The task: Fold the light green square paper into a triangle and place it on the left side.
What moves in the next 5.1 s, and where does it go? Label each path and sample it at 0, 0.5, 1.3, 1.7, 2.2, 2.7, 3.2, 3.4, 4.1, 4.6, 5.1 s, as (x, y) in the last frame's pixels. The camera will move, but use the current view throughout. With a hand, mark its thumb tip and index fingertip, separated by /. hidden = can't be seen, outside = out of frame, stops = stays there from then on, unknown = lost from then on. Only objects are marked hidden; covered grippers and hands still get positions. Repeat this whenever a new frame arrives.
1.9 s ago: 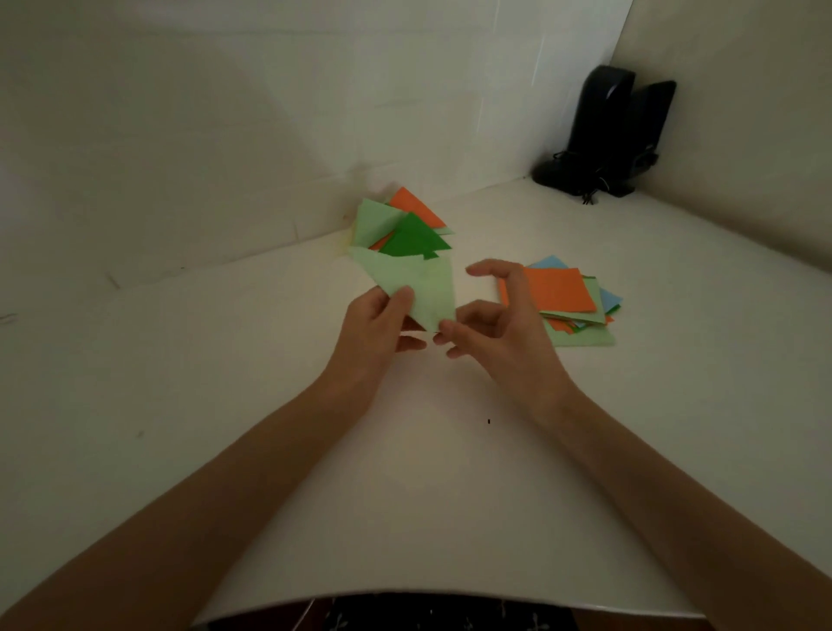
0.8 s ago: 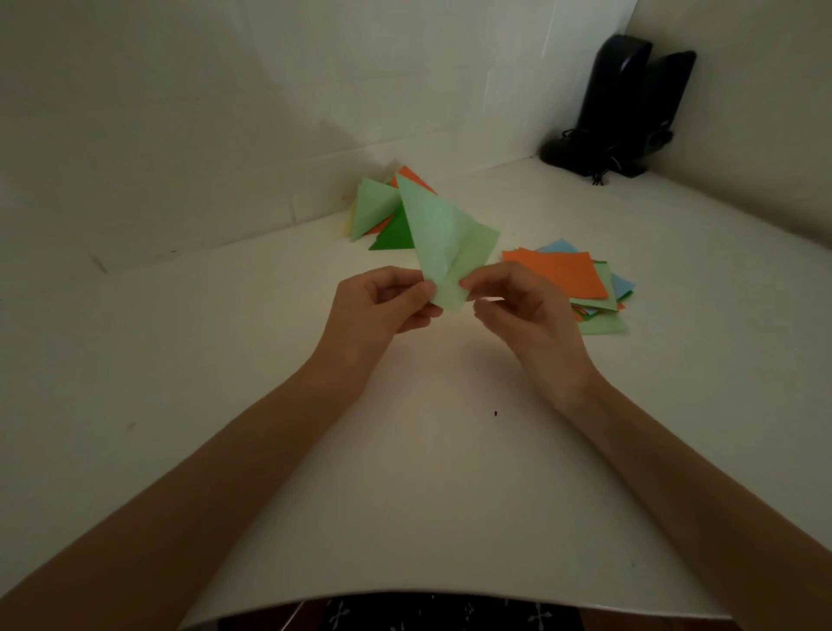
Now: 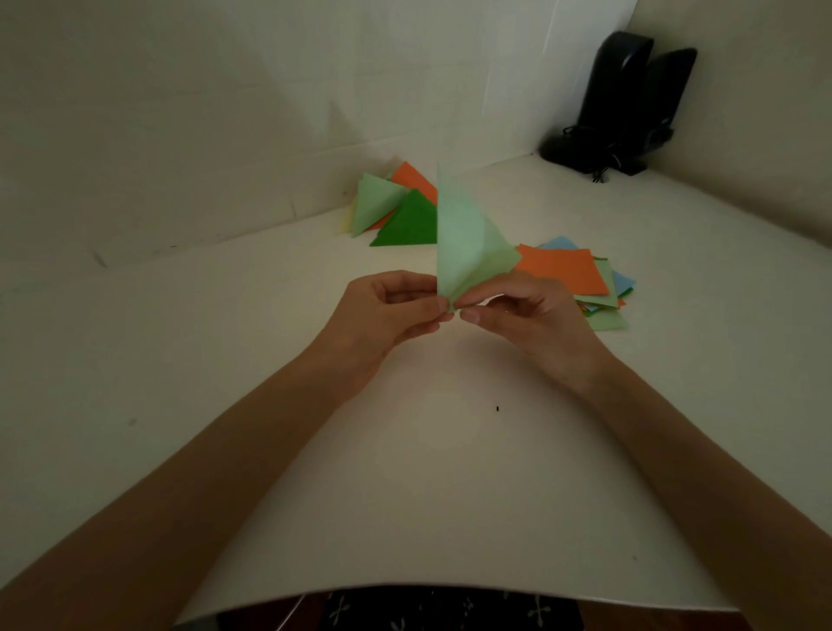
light green paper sheet: (468, 250) (472, 242) (465, 249) (462, 269) (475, 270) (476, 261) (489, 249) (473, 251) (485, 278) (479, 308) (456, 277)
left hand: (447, 304)/(449, 286) (446, 296)/(451, 285) (440, 298)/(447, 294) (424, 300)/(429, 301) (438, 293)/(447, 299) (433, 285)/(443, 294) (448, 290)/(453, 293) (440, 286)/(445, 292) (437, 287)/(445, 296) (440, 310)/(448, 307) (422, 290)/(430, 308)
right hand: (461, 312)/(453, 294) (462, 294)/(468, 290) (461, 299)/(482, 275) (460, 329)/(442, 279) (464, 292)/(478, 293) (475, 278)/(485, 277) (453, 294)/(459, 297) (491, 270)/(495, 281) (493, 260)/(477, 266) (493, 276)/(501, 255) (485, 278)/(484, 250)

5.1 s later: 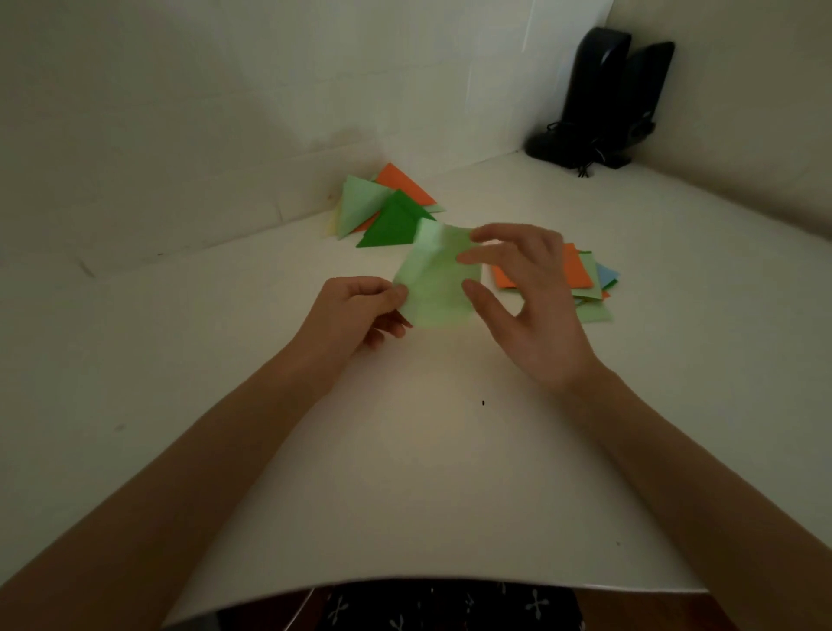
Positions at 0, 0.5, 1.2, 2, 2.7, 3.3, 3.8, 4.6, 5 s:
light green paper sheet: (438, 275) (472, 309) (458, 250) (445, 249) (436, 270) (446, 296) (436, 319) (427, 321) (419, 327)
left hand: (406, 288)/(414, 306) (431, 301)/(429, 336) (430, 277)/(439, 280) (423, 290)/(427, 289) (397, 294)/(417, 296) (427, 308)/(442, 280) (420, 331)/(421, 328) (414, 370)/(411, 343) (369, 370)/(366, 355)
right hand: (466, 274)/(465, 247) (490, 267)/(499, 247) (455, 275)/(464, 276) (464, 279)/(459, 294) (452, 294)/(448, 272) (455, 283)/(457, 288) (440, 300)/(461, 298) (440, 311)/(449, 304) (433, 313)/(437, 309)

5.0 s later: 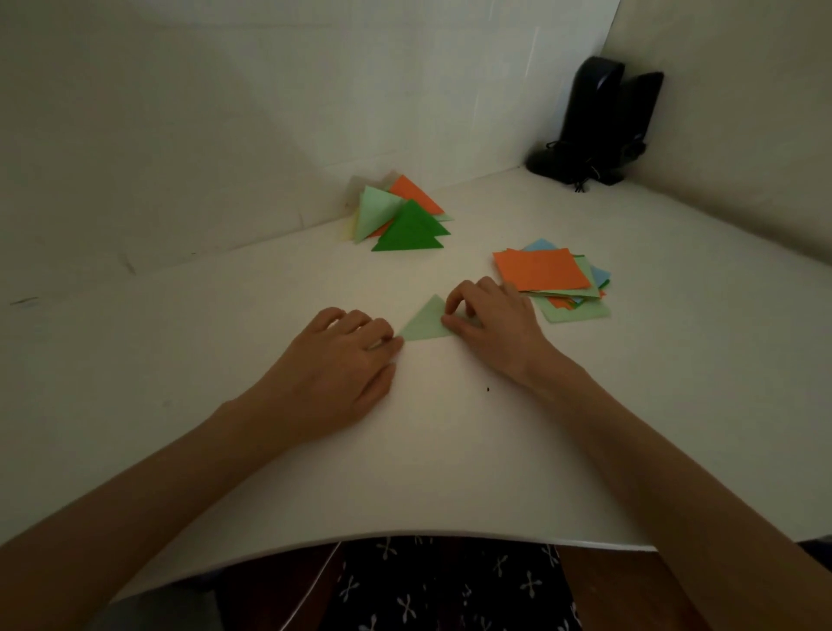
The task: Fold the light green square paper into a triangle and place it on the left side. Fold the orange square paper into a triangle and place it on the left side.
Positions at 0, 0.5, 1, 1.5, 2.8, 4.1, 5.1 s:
light green paper sheet: (430, 323) (423, 319) (430, 249) (440, 238) (427, 246) stops
orange paper sheet: (541, 269) (541, 269) (533, 266) (509, 254) (449, 271) (466, 276) (471, 284)
left hand: (387, 358)/(381, 347) (411, 369)/(410, 348) (430, 292)/(412, 264) (431, 270)/(413, 242) (437, 292)/(458, 276) (457, 297)/(460, 258) (446, 283)/(453, 254)
right hand: (443, 311)/(446, 308) (417, 290)/(452, 287) (503, 289)/(521, 279) (514, 260)/(514, 271) (460, 290)/(456, 292) (473, 281)/(476, 289) (476, 280)/(479, 270)

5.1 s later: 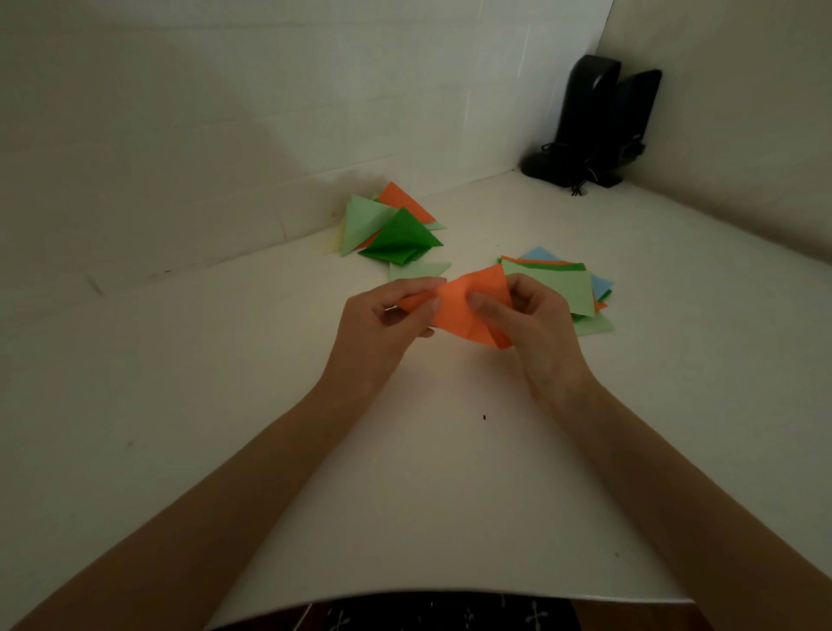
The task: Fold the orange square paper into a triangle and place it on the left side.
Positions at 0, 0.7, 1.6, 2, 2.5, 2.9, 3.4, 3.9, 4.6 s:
orange paper sheet: (463, 306) (480, 313) (467, 318) (472, 277) (460, 277) (452, 272) (458, 283) (426, 271) (458, 263)
left hand: (437, 301)/(444, 272) (424, 300)/(431, 298) (441, 312)/(422, 337) (437, 290)/(436, 322) (410, 279)/(411, 313) (423, 282)/(429, 275) (441, 298)/(446, 295) (408, 284)/(417, 300) (445, 310)/(455, 304)
right hand: (469, 297)/(472, 286) (466, 294)/(471, 291) (462, 291)/(460, 304) (449, 309)/(445, 331) (486, 287)/(485, 308) (461, 299)/(464, 314) (458, 304)/(460, 308) (435, 328)/(429, 315) (464, 301)/(487, 294)

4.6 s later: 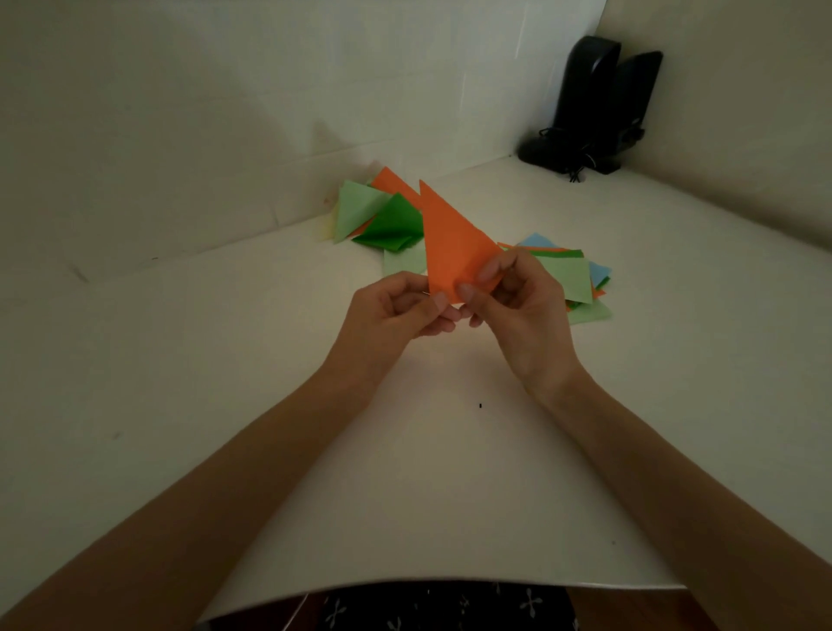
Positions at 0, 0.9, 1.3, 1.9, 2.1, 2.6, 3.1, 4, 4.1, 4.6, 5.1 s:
orange paper sheet: (454, 248) (453, 252) (448, 253) (444, 274) (459, 272) (464, 278) (461, 263) (470, 299) (471, 302) (456, 295) (455, 257)
left hand: (440, 296)/(450, 290) (440, 295)/(454, 297) (438, 298)/(447, 313) (405, 294)/(400, 310) (424, 285)/(428, 278) (436, 306)/(436, 294) (433, 290)/(436, 295) (427, 284)/(432, 308) (430, 295)/(435, 305) (418, 286)/(425, 303) (420, 282)/(434, 291)
right hand: (459, 287)/(484, 280) (455, 294)/(461, 294) (453, 297)/(465, 282) (443, 313)/(436, 292) (452, 290)/(447, 285) (458, 290)/(486, 250) (461, 293)/(459, 300) (485, 263)/(469, 278) (491, 257)/(473, 275) (495, 249)/(480, 260) (435, 308)/(432, 283)

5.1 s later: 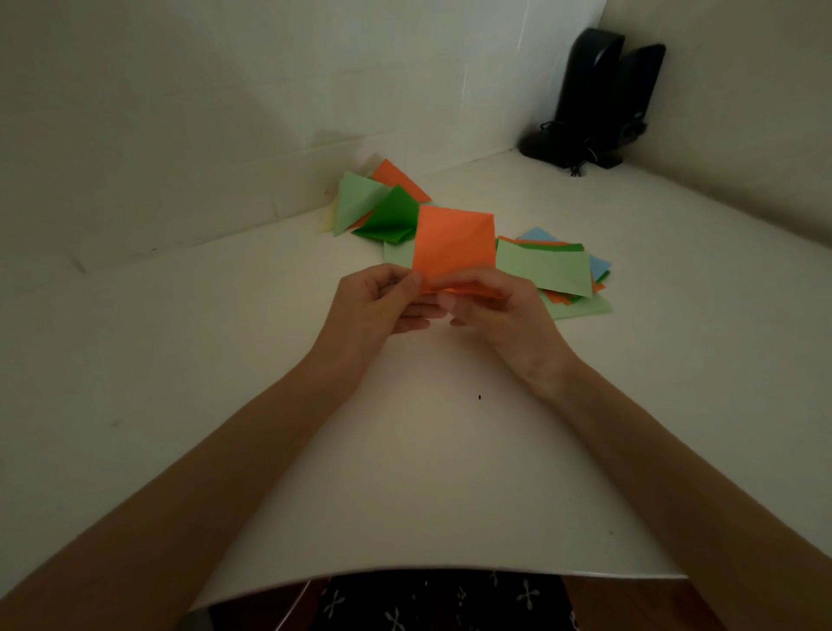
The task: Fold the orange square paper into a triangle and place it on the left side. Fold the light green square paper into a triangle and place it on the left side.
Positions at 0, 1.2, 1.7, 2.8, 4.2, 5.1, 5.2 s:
orange paper sheet: (455, 248) (459, 276) (452, 308) (446, 313) (406, 246) (395, 249) (395, 249)
light green paper sheet: (546, 267) (546, 267) (546, 267) (546, 267) (512, 213) (419, 301) (418, 301)
left hand: (420, 273)/(434, 283) (425, 270)/(436, 298) (427, 313)/(423, 300) (385, 348)/(370, 348) (415, 258)/(413, 262) (409, 285)/(437, 265) (409, 284)/(431, 270)
right hand: (435, 300)/(432, 275) (465, 272)/(474, 270) (458, 303)/(465, 272) (468, 331)/(459, 338) (540, 232)/(532, 235) (418, 333)/(426, 303) (425, 326)/(422, 306)

